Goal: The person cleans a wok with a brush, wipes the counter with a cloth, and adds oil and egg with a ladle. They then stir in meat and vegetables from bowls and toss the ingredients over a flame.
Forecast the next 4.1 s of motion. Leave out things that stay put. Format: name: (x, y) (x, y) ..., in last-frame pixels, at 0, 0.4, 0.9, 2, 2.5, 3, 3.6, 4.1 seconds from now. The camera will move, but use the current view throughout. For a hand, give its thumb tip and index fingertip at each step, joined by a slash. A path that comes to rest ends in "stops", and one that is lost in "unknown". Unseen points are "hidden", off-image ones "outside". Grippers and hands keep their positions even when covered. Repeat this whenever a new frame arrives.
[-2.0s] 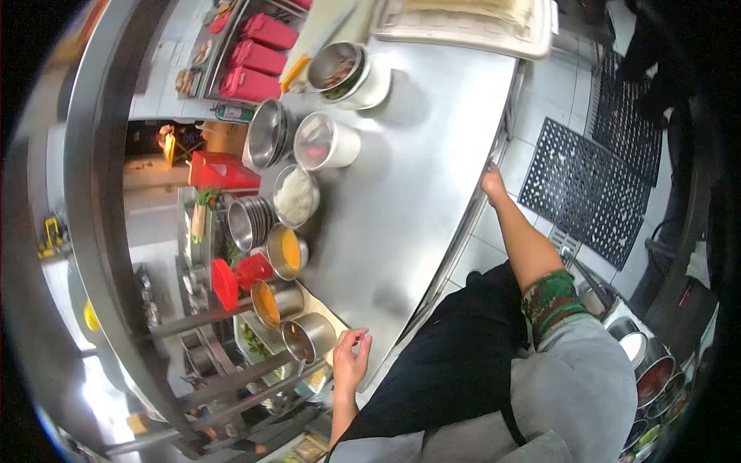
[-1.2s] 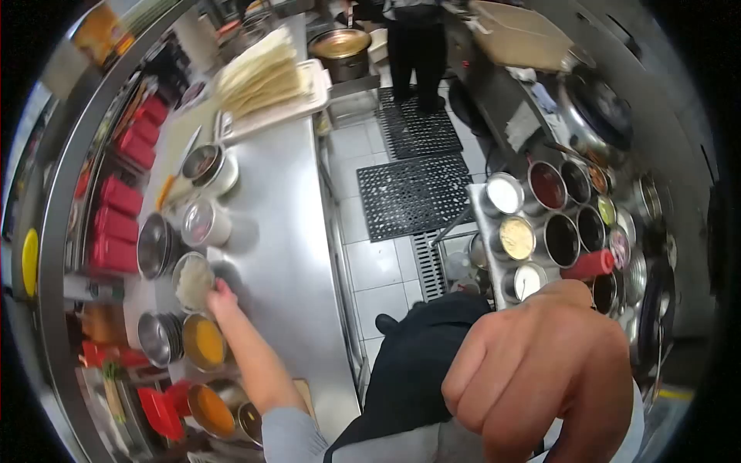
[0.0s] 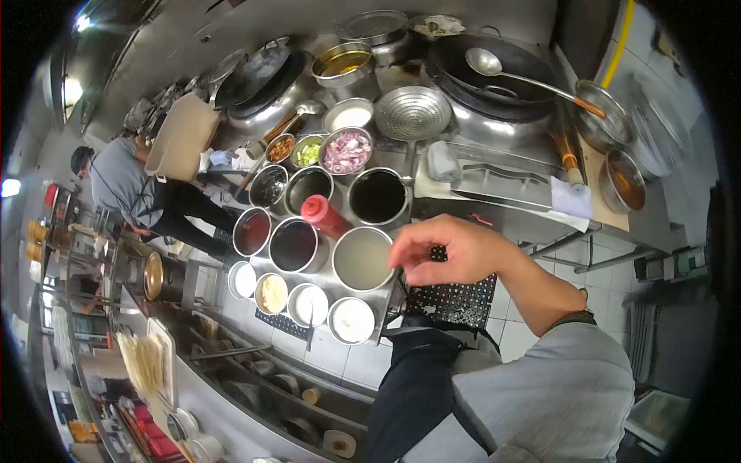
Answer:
steel ladle with wooden handle: (527, 80) (527, 80) (522, 79) (429, 6) (400, 19) (431, 54) (437, 31) (404, 16)
perforated steel skimmer: (412, 115) (412, 115) (412, 115) (412, 115) (413, 115) (397, 113) (399, 92) (389, 91)
left hand: (275, 460)/(276, 455) outside/(316, 460) (422, 389)/(416, 381) (485, 226)/(481, 221) (422, 160)/(412, 150) (415, 147)/(410, 149) (420, 122)/(404, 119) (422, 133)/(398, 131)
right hand: (409, 284)/(395, 268) (497, 299)/(499, 283) (579, 117)/(580, 109) (460, 19)/(459, 17) (414, 2)/(419, 2) (462, 27)/(465, 28) (498, 34)/(484, 27) (420, 18)/(422, 19)

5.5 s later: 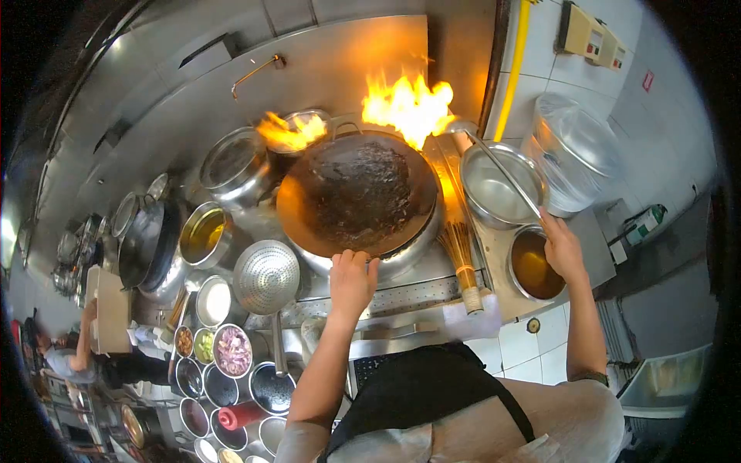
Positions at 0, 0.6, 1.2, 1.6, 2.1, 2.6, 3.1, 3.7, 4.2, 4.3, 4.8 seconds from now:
bamboo wok brush: (462, 264) (459, 262) (476, 208) (384, 197) (361, 167) (353, 196) (342, 184) (419, 169) (350, 164) (328, 183) (427, 145)
gray folded cloth: hidden (324, 334) (332, 319) (415, 308) (318, 334) (320, 341) stops
left hand: (375, 265)/(367, 259) (325, 322)/(305, 312) (339, 321)/(328, 310) (408, 314)/(405, 301) (326, 338)/(312, 335) (311, 329)/(283, 315) (311, 351)/(297, 340) (302, 373)/(293, 366) (313, 364)/(302, 355) (342, 335)/(331, 323) (386, 257)/(370, 256)
right hand: (553, 239)/(544, 207) (467, 301)/(475, 275) (490, 267)/(489, 230) (387, 198)/(392, 187) (375, 181)/(376, 176) (374, 190)/(376, 190) (362, 192)/(363, 191) (436, 186)/(432, 179) (373, 181)/(368, 167) (354, 202)/(351, 190) (454, 158)/(448, 144)

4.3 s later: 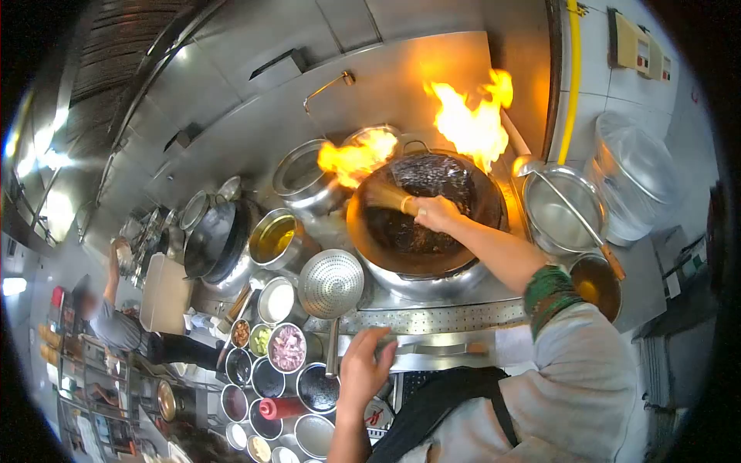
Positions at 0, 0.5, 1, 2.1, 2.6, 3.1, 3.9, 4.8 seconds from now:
black wok: (424, 213) (424, 211) (418, 216) (410, 191) (426, 216) (417, 227) stops
bamboo wok brush: (397, 200) (487, 170) (518, 151) (528, 292) stops
long metal seasoning spoon: hidden hidden hidden outside outside outside outside (227, 438)
left hand: (394, 346)/(385, 333) (446, 276)/(431, 274) (432, 288)/(413, 289) (425, 255)/(406, 261) (449, 298)/(437, 280) outside outside outside
right hand: (421, 220)/(418, 209) (515, 184)/(510, 169) (561, 169)/(558, 147) (470, 326)/(464, 308) (425, 399)/(410, 386) outside outside (222, 437)/(224, 435)

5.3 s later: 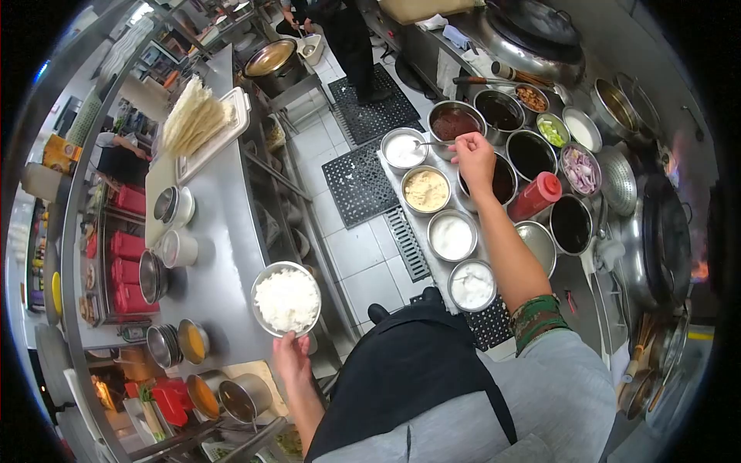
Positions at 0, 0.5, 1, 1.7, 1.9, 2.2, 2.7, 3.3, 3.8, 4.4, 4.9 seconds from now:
steel bowl of white rice: (286, 300) (350, 244) (363, 259) (380, 256) (390, 260) (386, 265) (388, 269) (405, 314) (447, 381) (642, 224) (615, 178)
long metal seasoning spoon: (433, 144) (440, 171) (455, 191) (465, 212) (471, 234) (471, 237) (472, 237) (471, 247) (463, 242) stops
left hand: (291, 332)/(287, 328) (339, 275)/(335, 280) (347, 292)/(343, 296) (362, 286)/(357, 291) (370, 290)/(365, 293) (367, 295)/(364, 296) (372, 299)/(367, 303) (390, 351)/(387, 350) (428, 415)/(426, 413) (533, 358)/(531, 349) (524, 356)/(515, 348)
right hand: (458, 140)/(457, 141) (468, 167)/(467, 167) (475, 192)/(476, 194) (506, 213)/(503, 213) (495, 236)/(497, 235) (500, 240)/(498, 242) (525, 235)/(521, 237) (496, 274)/(501, 263) (488, 388)/(497, 387) (652, 253)/(649, 260) (624, 196)/(620, 195)

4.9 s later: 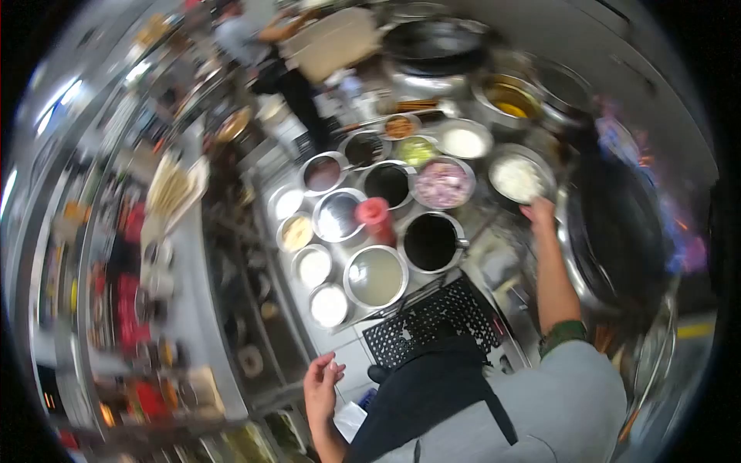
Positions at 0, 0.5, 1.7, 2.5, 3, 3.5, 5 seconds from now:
steel bowl of white rice: (519, 178) (486, 199) hidden hidden hidden hidden hidden
white plastic tub with clear lid: (160, 284) (160, 284) (160, 284) (183, 337) (177, 301) (241, 235) (235, 299)
left hand: (333, 363)/(333, 357) (194, 435)/(193, 432) (151, 421)/(153, 429) (151, 423)/(154, 429) (150, 417)/(153, 425) (162, 421)/(166, 428) (154, 418)/(162, 423)
right hand: (531, 196)/(529, 195) (494, 182)/(499, 172) (157, 281)/(160, 278) (171, 323)/(172, 325) (167, 283)/(169, 286) (244, 225)/(248, 225) (239, 290)/(239, 289)

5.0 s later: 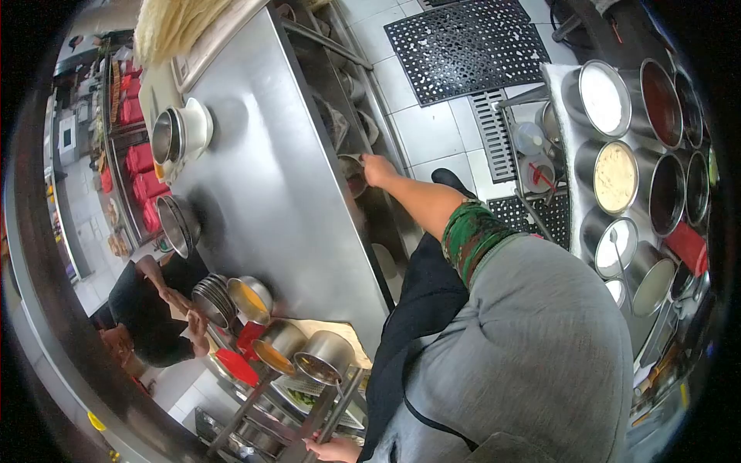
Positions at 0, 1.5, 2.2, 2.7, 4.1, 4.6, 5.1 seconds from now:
white kitchen scale: (195, 130) (195, 130) (195, 130) (195, 130) (301, 249) (281, 285) (281, 285)
steel bowl of chopped meat: (164, 137) (164, 137) (164, 137) (164, 137) (258, 265) (252, 288) (221, 302)
steel bowl of chopped green vegetables: (177, 137) (177, 137) (177, 137) (177, 137) (274, 275) (251, 349) (251, 349)
right hand: (367, 167)/(364, 162) (343, 204)/(345, 203) (341, 193)/(346, 195) (359, 165)/(360, 169) (290, 229)/(292, 217) (244, 258)/(248, 244) (214, 275)/(217, 267)

